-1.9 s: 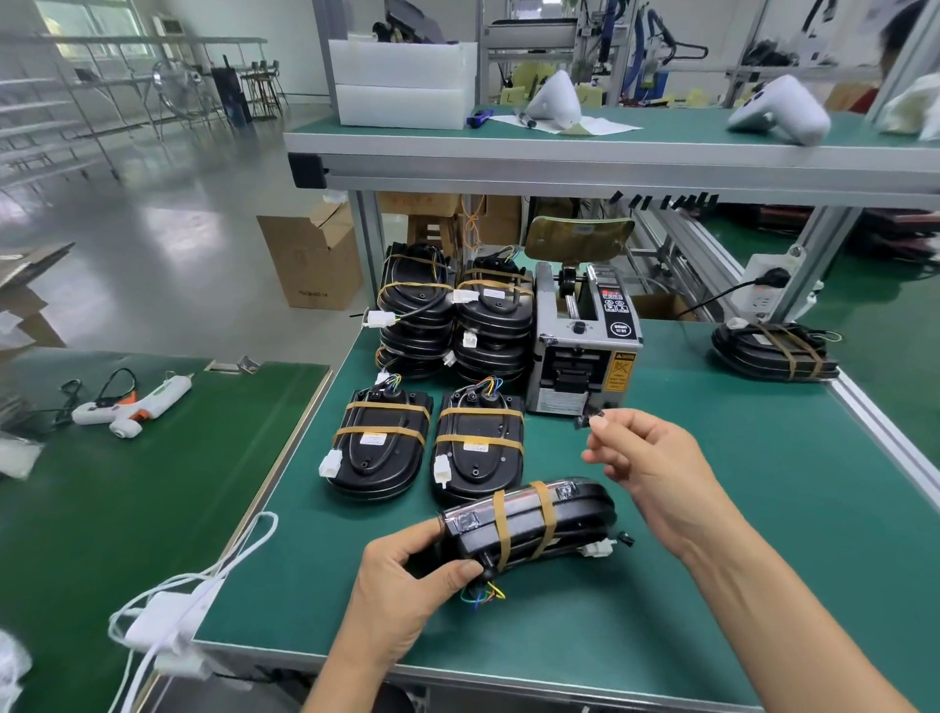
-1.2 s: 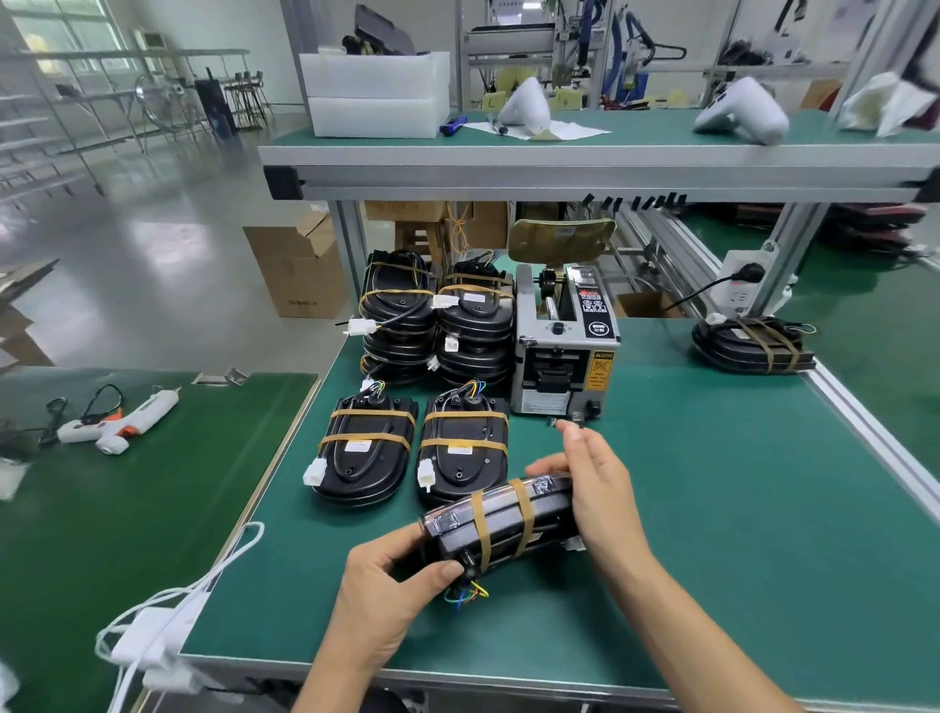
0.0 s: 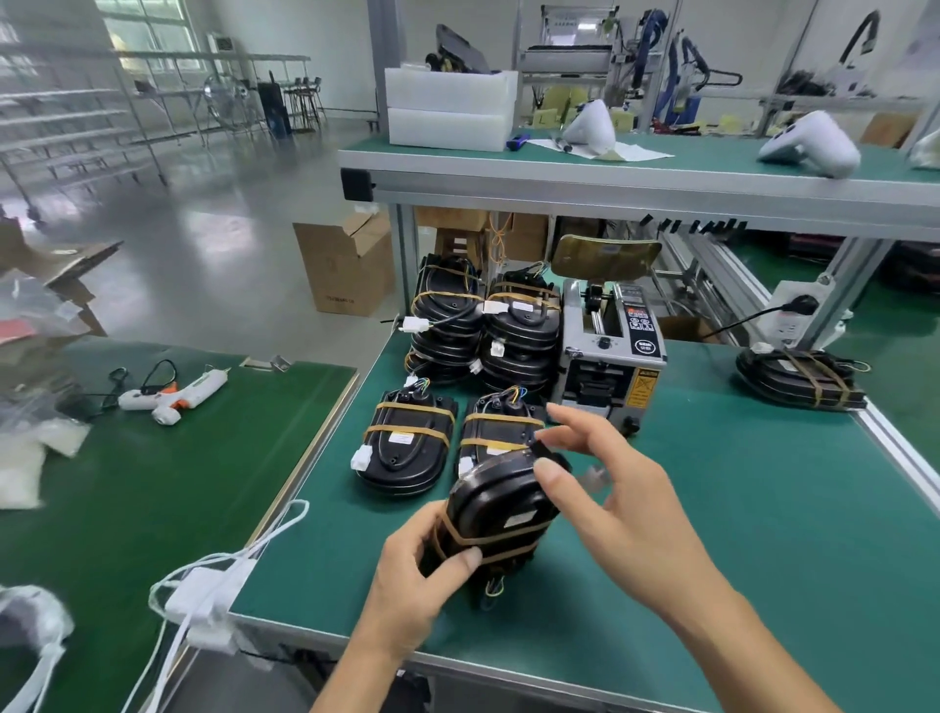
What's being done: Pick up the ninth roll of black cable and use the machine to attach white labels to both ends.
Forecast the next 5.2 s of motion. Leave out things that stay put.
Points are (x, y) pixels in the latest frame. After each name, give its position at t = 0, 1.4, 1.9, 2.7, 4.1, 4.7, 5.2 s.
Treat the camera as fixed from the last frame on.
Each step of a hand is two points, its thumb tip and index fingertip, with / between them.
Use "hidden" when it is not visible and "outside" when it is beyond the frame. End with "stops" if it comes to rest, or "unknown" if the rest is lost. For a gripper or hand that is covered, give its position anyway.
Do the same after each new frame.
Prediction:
black oval lamp unit with cable and tan bands: (496, 512) (486, 511) (485, 511) (488, 513) (510, 494) (515, 510) (515, 509)
left hand: (475, 547)/(474, 511) (507, 481)/(469, 435) (506, 482)/(469, 437) (504, 478)/(483, 447) (445, 448)/(452, 414) (437, 462)/(440, 433) (436, 460)/(439, 431)
right hand: (543, 469)/(541, 412) (558, 405)/(500, 441) (555, 407)/(494, 447) (552, 409)/(500, 447) (571, 417)/(569, 416) (532, 444)/(526, 446) (536, 442)/(524, 448)

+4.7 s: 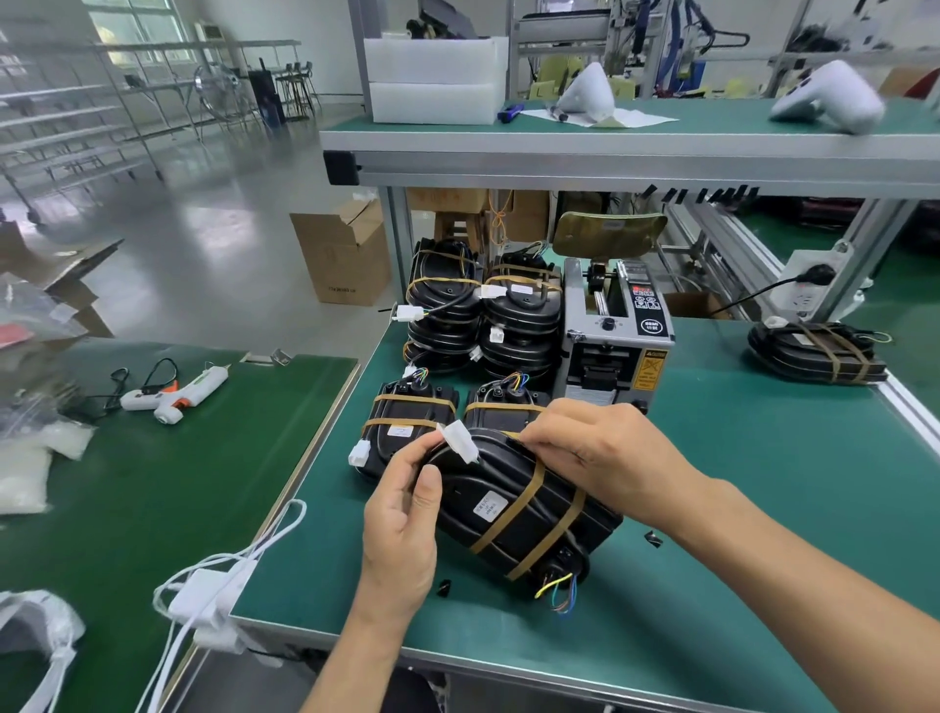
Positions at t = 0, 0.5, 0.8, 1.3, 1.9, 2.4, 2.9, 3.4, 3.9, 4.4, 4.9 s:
black oval lamp unit with cable and tan bands: (517, 504) (517, 504) (517, 504) (506, 504) (489, 513) (497, 507) (497, 509) (508, 507) stops
left hand: (433, 458)/(436, 427) (432, 456)/(435, 424) (430, 453)/(434, 424) (427, 458)/(429, 431) (404, 485)/(415, 451) (455, 529)/(437, 472) (465, 534)/(435, 454) (480, 540)/(457, 483) (480, 534)/(451, 481) stops
right hand: (533, 435)/(527, 437) (538, 433)/(526, 439) (556, 439)/(523, 436) (522, 467)/(498, 429) (495, 521)/(486, 428) (510, 515)/(497, 451) (507, 514)/(491, 457) (539, 424)/(527, 408) (618, 373)/(619, 363) (610, 366)/(608, 366) (608, 368)/(605, 366)

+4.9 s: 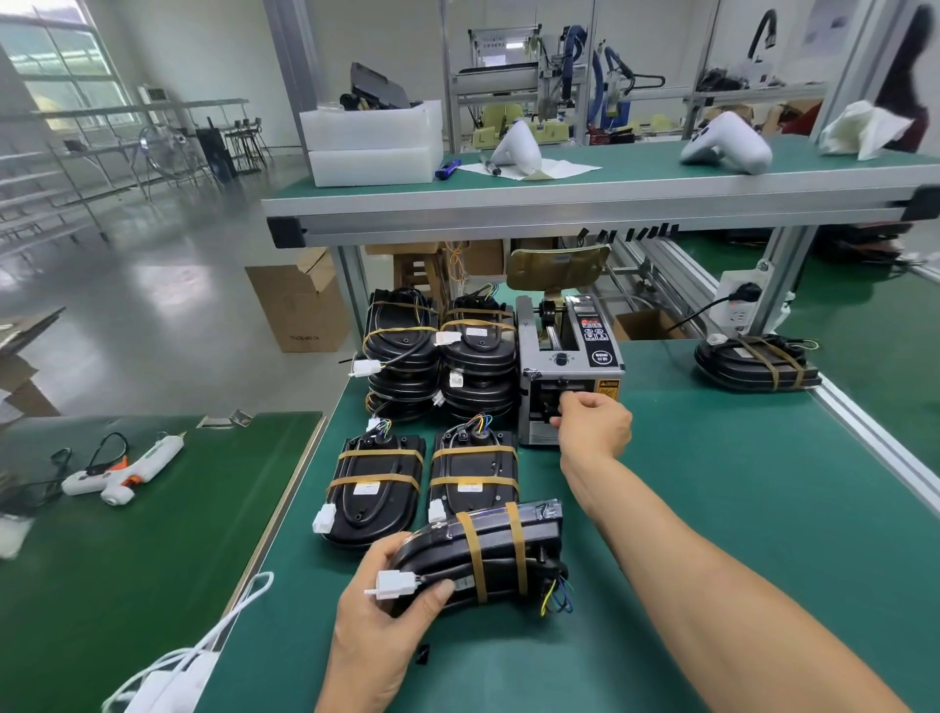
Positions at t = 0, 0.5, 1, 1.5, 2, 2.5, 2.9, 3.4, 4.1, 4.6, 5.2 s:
small piece of black tape: hidden (540, 417) (538, 492) (544, 504) hidden hidden hidden hidden hidden hidden hidden
right hand: (567, 401)/(563, 400) (557, 416)/(552, 426) (544, 487)/(549, 506) (549, 499)/(554, 512) (550, 503)/(554, 519) (551, 503)/(556, 516) (552, 493)/(559, 488) (543, 502)/(541, 481) (580, 409)/(585, 389) (567, 413)/(576, 390) (567, 410)/(571, 393)

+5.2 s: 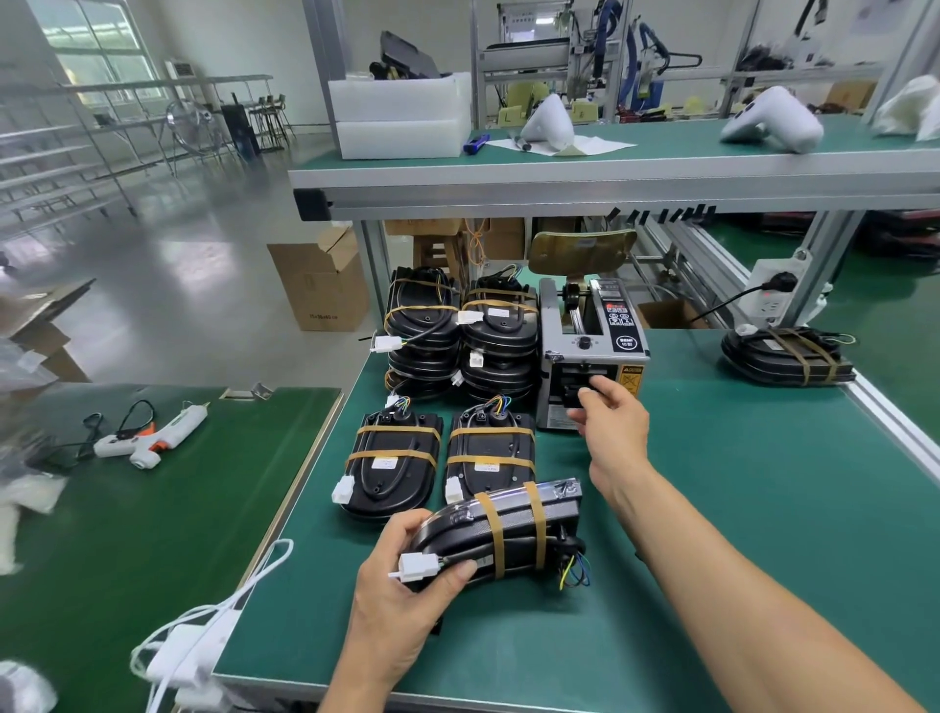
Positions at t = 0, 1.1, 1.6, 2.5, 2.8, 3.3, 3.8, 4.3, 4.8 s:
small piece of black tape: hidden hidden (576, 424) (548, 447) (554, 446) (564, 443) (576, 440) (555, 461) (555, 462)
left hand: (473, 569)/(444, 519) (474, 568)/(445, 520) (473, 566)/(443, 516) (473, 575)/(444, 521) (495, 592)/(464, 519) (492, 583)/(456, 499) (477, 571)/(458, 509) stops
right hand: (588, 395)/(592, 378) (593, 388)/(578, 388) (589, 424)/(583, 436) (559, 452)/(547, 462) (536, 417)/(529, 429) (515, 411)/(512, 426) (580, 438)/(582, 454) (558, 457)/(557, 469) (559, 461)/(558, 480)

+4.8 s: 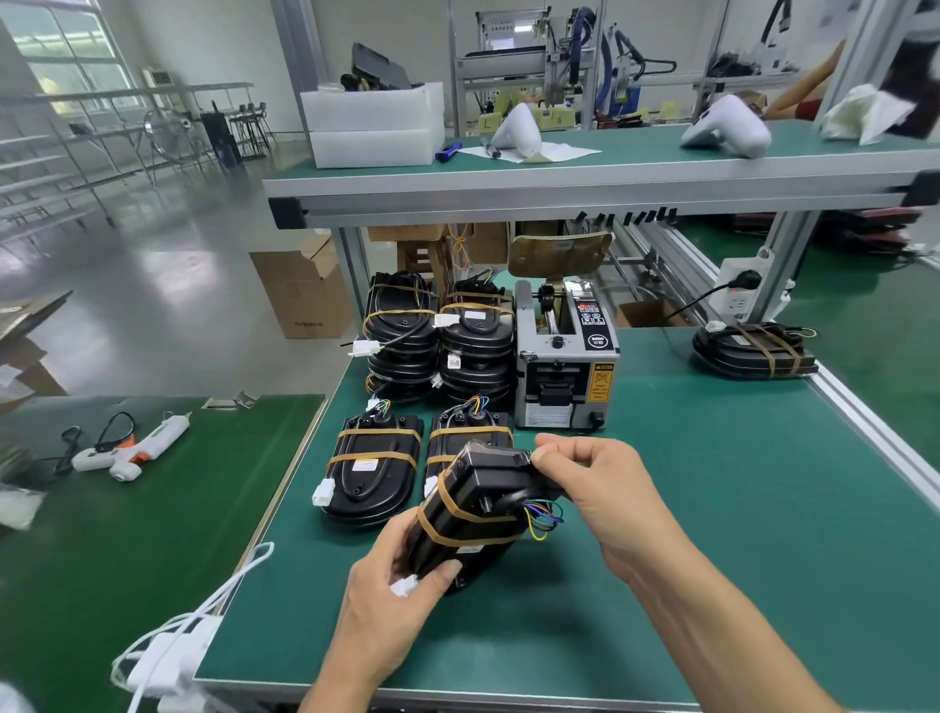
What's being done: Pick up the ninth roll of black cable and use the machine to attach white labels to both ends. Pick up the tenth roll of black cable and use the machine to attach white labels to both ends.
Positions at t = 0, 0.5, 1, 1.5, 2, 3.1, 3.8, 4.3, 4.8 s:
black oval lamp unit with cable and tan bands: (476, 510) (476, 511) (475, 511) (475, 511) (469, 504) (458, 447) (443, 447) (433, 445) (433, 445)
left hand: (458, 567)/(438, 506) (458, 564)/(437, 504) (459, 564)/(440, 507) (459, 560)/(439, 504) (445, 551)/(432, 500) (430, 454)/(424, 454) (370, 455)/(398, 485) (350, 520)/(377, 525) unknown
right hand: (531, 456)/(529, 474) (534, 463)/(535, 478) (526, 450)/(524, 454) (516, 446)/(518, 453) (550, 459)/(519, 447) (501, 407)/(478, 419) (518, 422)/(497, 421) (721, 475)/(686, 480) unknown

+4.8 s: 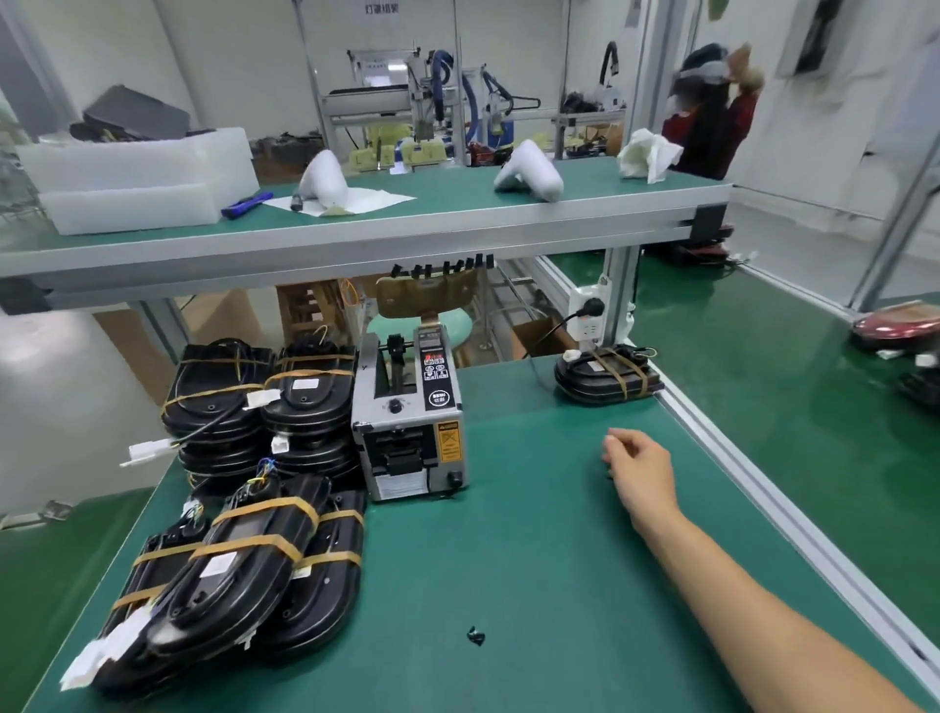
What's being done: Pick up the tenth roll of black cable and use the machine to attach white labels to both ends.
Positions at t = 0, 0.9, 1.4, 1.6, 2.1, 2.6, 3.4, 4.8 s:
black oval lamp unit with cable and tan bands: (607, 375) (583, 431) (561, 484) (496, 557) (363, 647) (356, 623) (348, 684) (342, 683)

